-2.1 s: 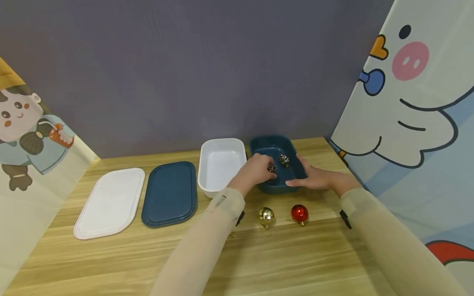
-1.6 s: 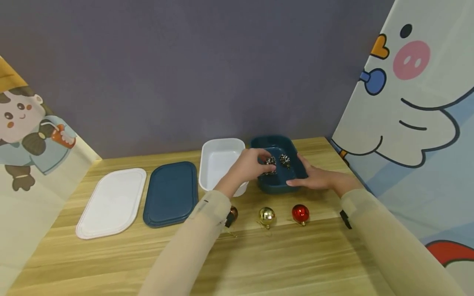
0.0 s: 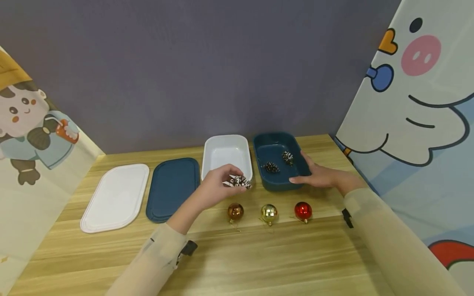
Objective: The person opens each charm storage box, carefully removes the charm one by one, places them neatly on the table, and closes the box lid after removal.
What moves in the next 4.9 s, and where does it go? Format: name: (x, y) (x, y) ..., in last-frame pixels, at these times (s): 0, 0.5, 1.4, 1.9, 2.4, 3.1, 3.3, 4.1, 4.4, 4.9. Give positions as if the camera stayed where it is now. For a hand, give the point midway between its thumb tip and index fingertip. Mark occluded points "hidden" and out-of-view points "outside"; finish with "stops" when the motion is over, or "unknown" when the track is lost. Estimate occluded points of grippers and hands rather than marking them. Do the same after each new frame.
white-tipped pine cone ornament: (238, 181) (228, 201) (230, 237) (232, 254) (232, 256) (233, 263) stops
left hand: (247, 183) (235, 201) (235, 238) (239, 253) (242, 259) (242, 272) (243, 274) (244, 249) (256, 198) (285, 160)

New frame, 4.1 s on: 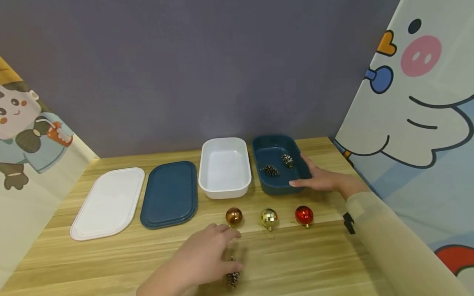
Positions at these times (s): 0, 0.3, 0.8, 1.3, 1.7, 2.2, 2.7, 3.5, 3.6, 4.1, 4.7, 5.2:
white-tipped pine cone ornament: (270, 171) (270, 171) hidden hidden hidden hidden (278, 156) (265, 184) (263, 187) (260, 195) (262, 220) (271, 251)
left hand: (244, 255) (257, 201) (285, 162) (282, 164) (276, 170) (276, 171) (283, 157) (276, 187) (276, 191) (273, 199) (270, 224) (278, 256)

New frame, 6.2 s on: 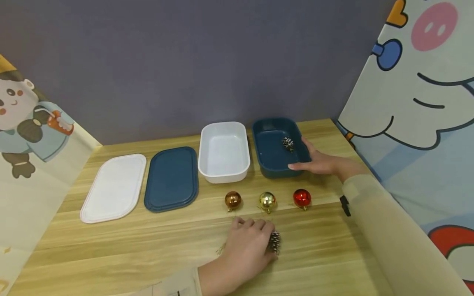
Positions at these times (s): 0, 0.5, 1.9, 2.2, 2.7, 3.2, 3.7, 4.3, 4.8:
left hand: (277, 246) (276, 247) (276, 247) (278, 247) (272, 248) (271, 250) (275, 249) (274, 215) (287, 162)

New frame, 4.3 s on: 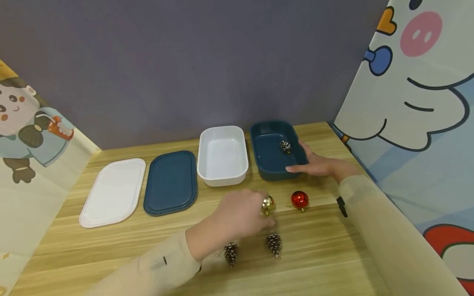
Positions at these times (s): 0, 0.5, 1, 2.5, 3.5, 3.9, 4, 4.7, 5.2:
white-tipped pine cone ornament: (285, 146) (285, 146) (285, 146) (286, 150) (291, 140) (296, 143) (301, 146) (303, 160) (309, 176)
left hand: (272, 216) (285, 164) (288, 144) (293, 152) (295, 141) (303, 142) (307, 145) (310, 160) (316, 178)

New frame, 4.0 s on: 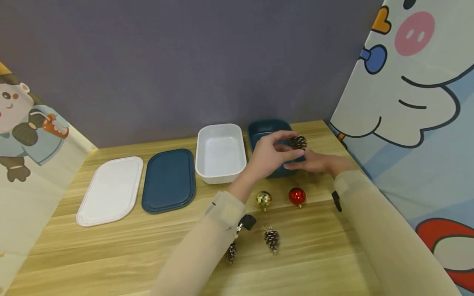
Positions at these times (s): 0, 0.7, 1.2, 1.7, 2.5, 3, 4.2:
white-tipped pine cone ornament: (298, 143) (301, 157) (307, 173) (314, 197) (311, 230) (309, 234) (309, 235)
left hand: (304, 142) (308, 157) (313, 174) (322, 200) (317, 235) (316, 241) (315, 240)

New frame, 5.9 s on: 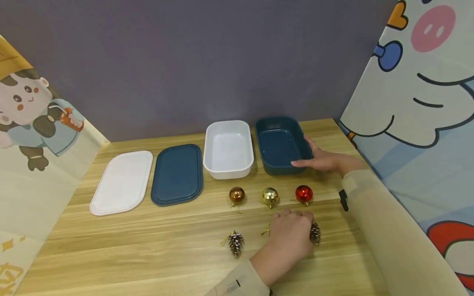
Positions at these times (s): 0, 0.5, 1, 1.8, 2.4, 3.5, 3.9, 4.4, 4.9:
dark blue box lid: (177, 174) (177, 174) (177, 174) (177, 174) (177, 174) (175, 180) (177, 187) (176, 188) (167, 180)
left hand: (314, 237) (309, 224) (259, 191) (165, 171) (158, 204) (157, 221) (159, 214) (156, 198) (144, 192)
right hand: (302, 149) (301, 148) (303, 148) (229, 140) (196, 196) (196, 218) (195, 210) (194, 206) (188, 186)

